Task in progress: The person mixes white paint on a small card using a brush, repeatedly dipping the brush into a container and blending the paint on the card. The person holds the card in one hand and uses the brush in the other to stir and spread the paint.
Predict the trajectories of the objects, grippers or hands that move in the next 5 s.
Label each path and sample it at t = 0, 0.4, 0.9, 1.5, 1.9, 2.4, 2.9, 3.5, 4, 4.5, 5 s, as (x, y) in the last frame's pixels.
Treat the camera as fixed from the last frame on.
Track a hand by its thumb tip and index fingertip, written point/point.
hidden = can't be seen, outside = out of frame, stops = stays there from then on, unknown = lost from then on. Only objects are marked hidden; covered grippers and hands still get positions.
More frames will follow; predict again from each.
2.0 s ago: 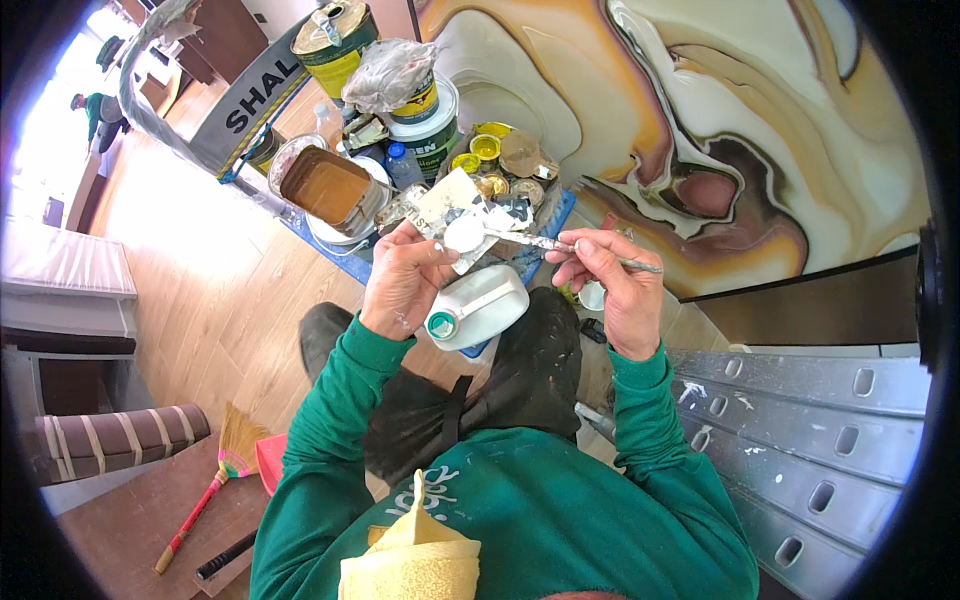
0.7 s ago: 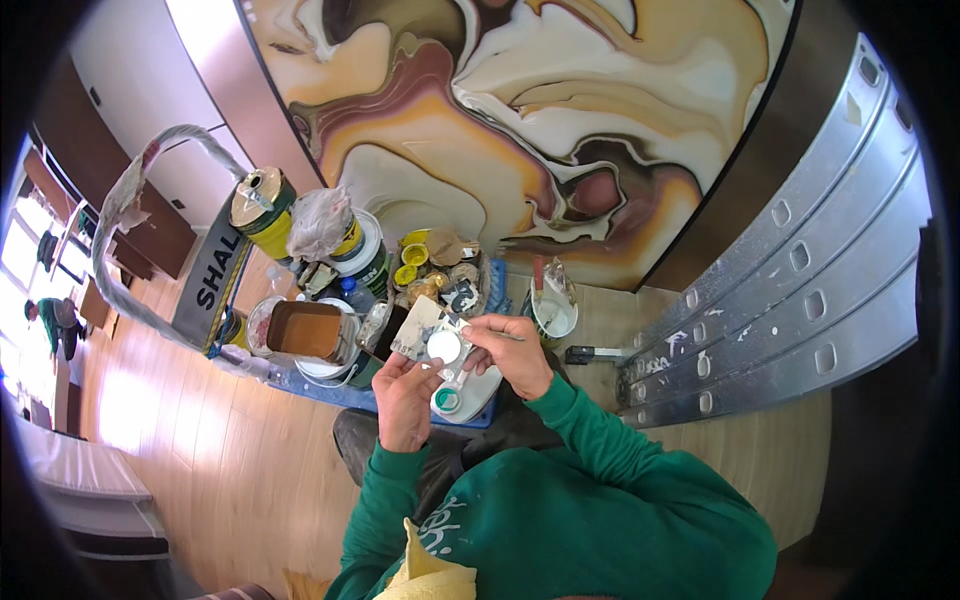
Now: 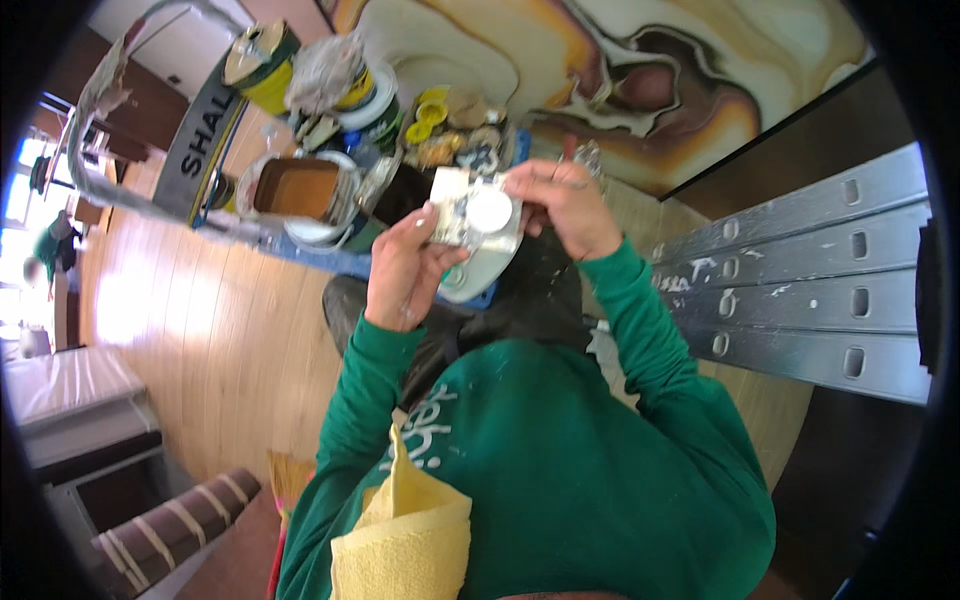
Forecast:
small paint-stained card with a cap of white paint: (475, 210) (466, 216) (426, 210) (429, 213) (435, 218) (440, 226) (444, 231) (443, 234) (446, 228) stops
thin paint-stained brush: (537, 178) (519, 171) (558, 176) (517, 206) (516, 210) (528, 221) stops
left hand: (425, 209)/(451, 206) (415, 202)/(450, 205) (402, 196)/(423, 201) (416, 211)/(428, 203) (425, 217)/(435, 210) (431, 223)/(443, 218) (439, 229)/(446, 221) (441, 233)/(445, 224) (445, 228)/(446, 218) stops
right hand: (510, 182)/(502, 190) (492, 177)/(484, 186) (574, 164)/(542, 166) (512, 201)/(493, 200) (510, 209)/(492, 211) (513, 214)/(497, 218) (521, 222)/(504, 224) (515, 227)/(501, 231) (525, 214)/(510, 218) (519, 219)/(504, 224) (517, 222)/(504, 224)

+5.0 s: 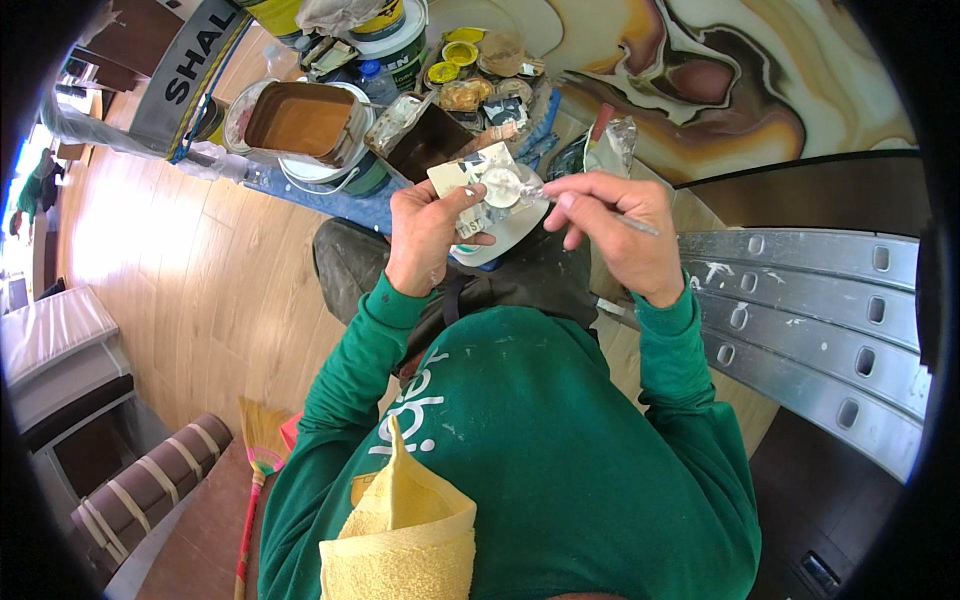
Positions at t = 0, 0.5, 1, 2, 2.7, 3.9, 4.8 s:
right hand: (575, 202)/(555, 200) (575, 205)/(552, 205) (573, 202)/(558, 203) (554, 202)/(551, 208) (587, 191)/(569, 193) (587, 194)/(568, 197) (575, 192)/(559, 195)

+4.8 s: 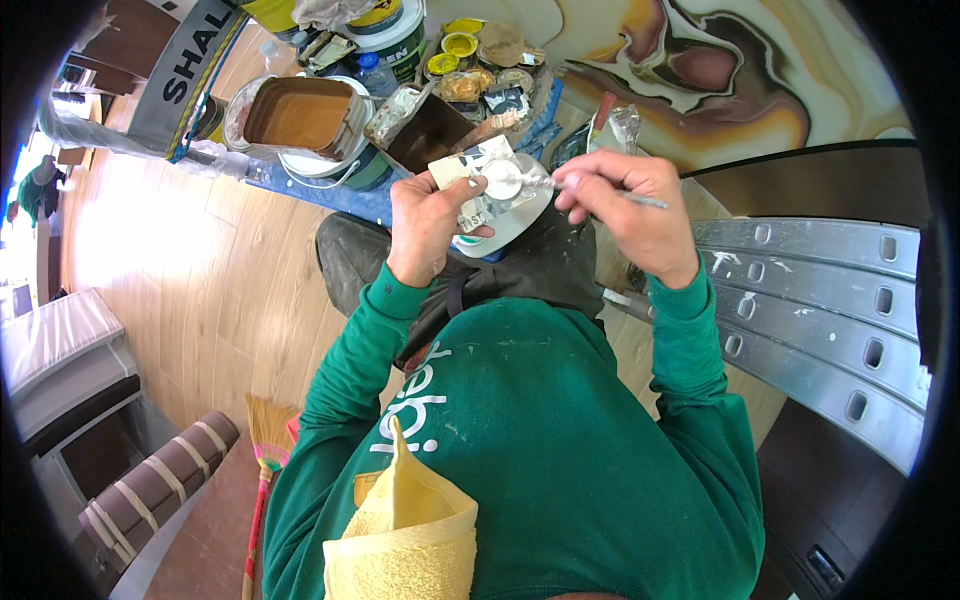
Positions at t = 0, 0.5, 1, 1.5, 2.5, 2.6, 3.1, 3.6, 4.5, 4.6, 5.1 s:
small paint-stained card with a cap of white paint: (482, 180) (476, 178) (474, 174) (465, 164) (457, 164) (456, 163) (383, 174) (372, 210) (410, 159) (422, 154) (432, 159)
thin paint-stained brush: (588, 189) (588, 184) (593, 185) (603, 178) (599, 184) (604, 185) (622, 132) (538, 102) (623, 125) (622, 142) (571, 163)
left hand: (478, 179)/(482, 176) (472, 176)/(476, 171) (471, 171)/(474, 166) (458, 160)/(463, 154) (449, 160)/(452, 152) (447, 160)/(451, 152) (367, 172)/(371, 168) (355, 210)/(362, 206) (398, 158)/(400, 160) (415, 150)/(415, 148) (428, 156)/(432, 149)
right hand: (579, 180)/(563, 183) (582, 179)/(565, 180) (577, 174)/(560, 178) (619, 172)/(592, 166) (619, 201)/(605, 181) (623, 204)/(609, 184) (634, 147)/(622, 135) (547, 104)/(539, 98) (647, 135)/(630, 122) (658, 148)/(635, 135) (565, 160)/(547, 155)

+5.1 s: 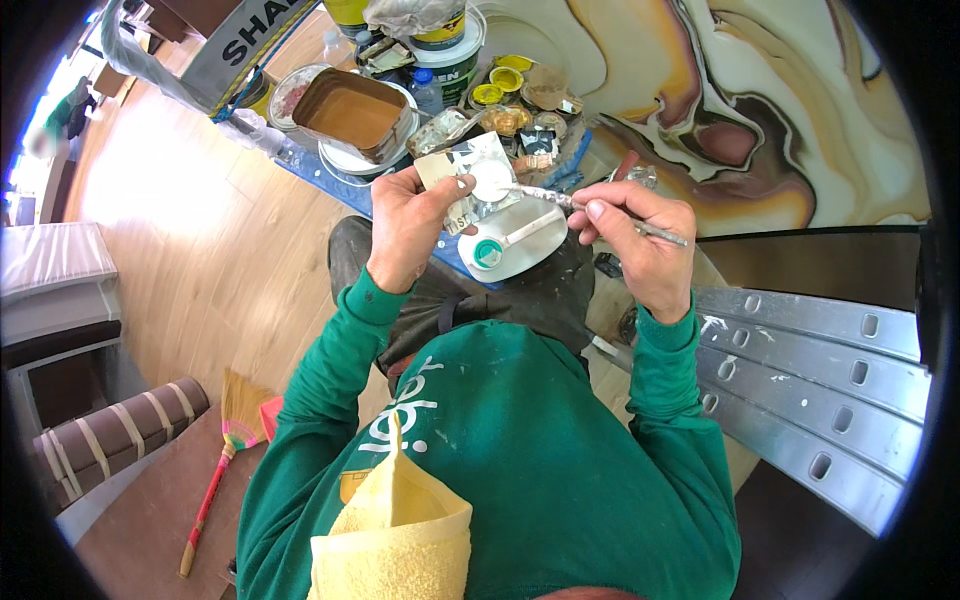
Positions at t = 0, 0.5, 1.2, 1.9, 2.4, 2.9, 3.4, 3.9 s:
small paint-stained card with a cap of white paint: (470, 181) (472, 189) (487, 183) (483, 184) (477, 178) (479, 174) (485, 170) (413, 175)
thin paint-stained brush: (594, 210) (592, 214) (589, 230) (600, 226) (606, 231) (600, 237) (612, 238) (676, 220)
left hand: (468, 179)/(471, 172) (471, 185)/(473, 181) (486, 183)/(487, 177) (478, 179)/(480, 176) (472, 174)/(474, 169) (474, 170)/(476, 166) (480, 167)/(481, 163) (396, 171)/(402, 168)
right hand: (590, 207)/(575, 200) (582, 212)/(568, 205) (585, 218)/(578, 209) (604, 228)/(587, 210) (619, 239)/(604, 223) (610, 257)/(602, 234) (620, 264)/(614, 244) (699, 255)/(688, 238)

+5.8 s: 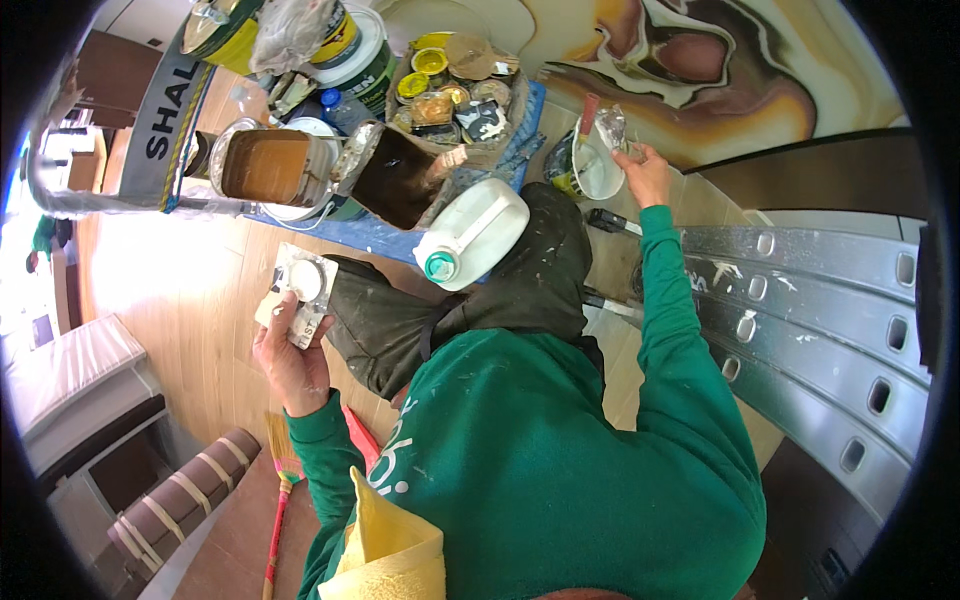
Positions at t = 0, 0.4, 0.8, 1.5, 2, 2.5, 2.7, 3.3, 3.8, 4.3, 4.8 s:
small paint-stained card with a cap of white paint: (297, 292) (299, 295) (297, 310) (276, 286) (282, 273) (299, 290) (298, 301) (296, 306) (296, 308) (295, 308) (300, 297)
thin paint-stained brush: (630, 153) (605, 139) (489, 81) hidden hidden (440, 43) (435, 48) (424, 56) (429, 58) (429, 59) (482, 35)
left hand: (280, 299)/(285, 289) (282, 302)/(287, 289) (282, 316)/(287, 306) (264, 295)/(271, 285) (270, 280)/(277, 271) (287, 294)/(293, 286) (286, 306)/(292, 297) (283, 313)/(289, 303) (282, 314)/(287, 304) (282, 315)/(287, 304) (287, 303)/(291, 292)
right hand: (614, 153)/(634, 145) (588, 142)/(602, 135) (469, 99)/(477, 96) (451, 84)/(457, 75) (444, 82)/(452, 74) (417, 20)/(434, 48) (413, 37)/(429, 58) (398, 54)/(419, 67) (404, 55)/(426, 65) (404, 56)/(426, 64) outside/(487, 27)

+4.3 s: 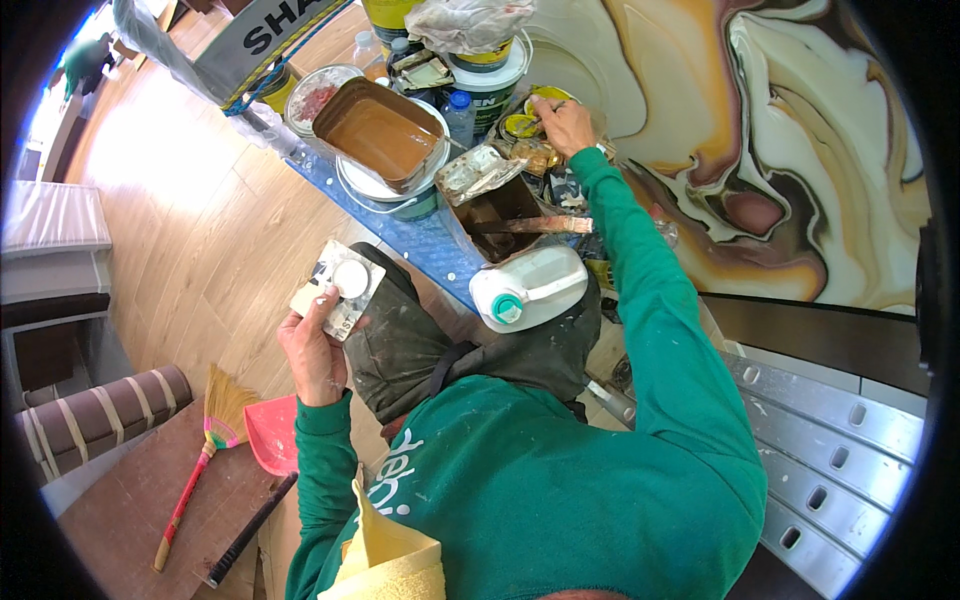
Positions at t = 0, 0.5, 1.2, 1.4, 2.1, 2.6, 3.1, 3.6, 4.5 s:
thin paint-stained brush: (549, 111) (607, 117) (572, 123) (552, 125) (552, 131) (552, 131) (588, 130) (619, 135) hidden
right hand: (533, 98)/(541, 113) (637, 94)/(615, 113) (562, 105)/(557, 122) (544, 110)/(544, 126) (540, 119)/(543, 130) (541, 119)/(544, 131) (627, 114)/(610, 127) (623, 99)/(601, 121) (530, 125)/(537, 131)

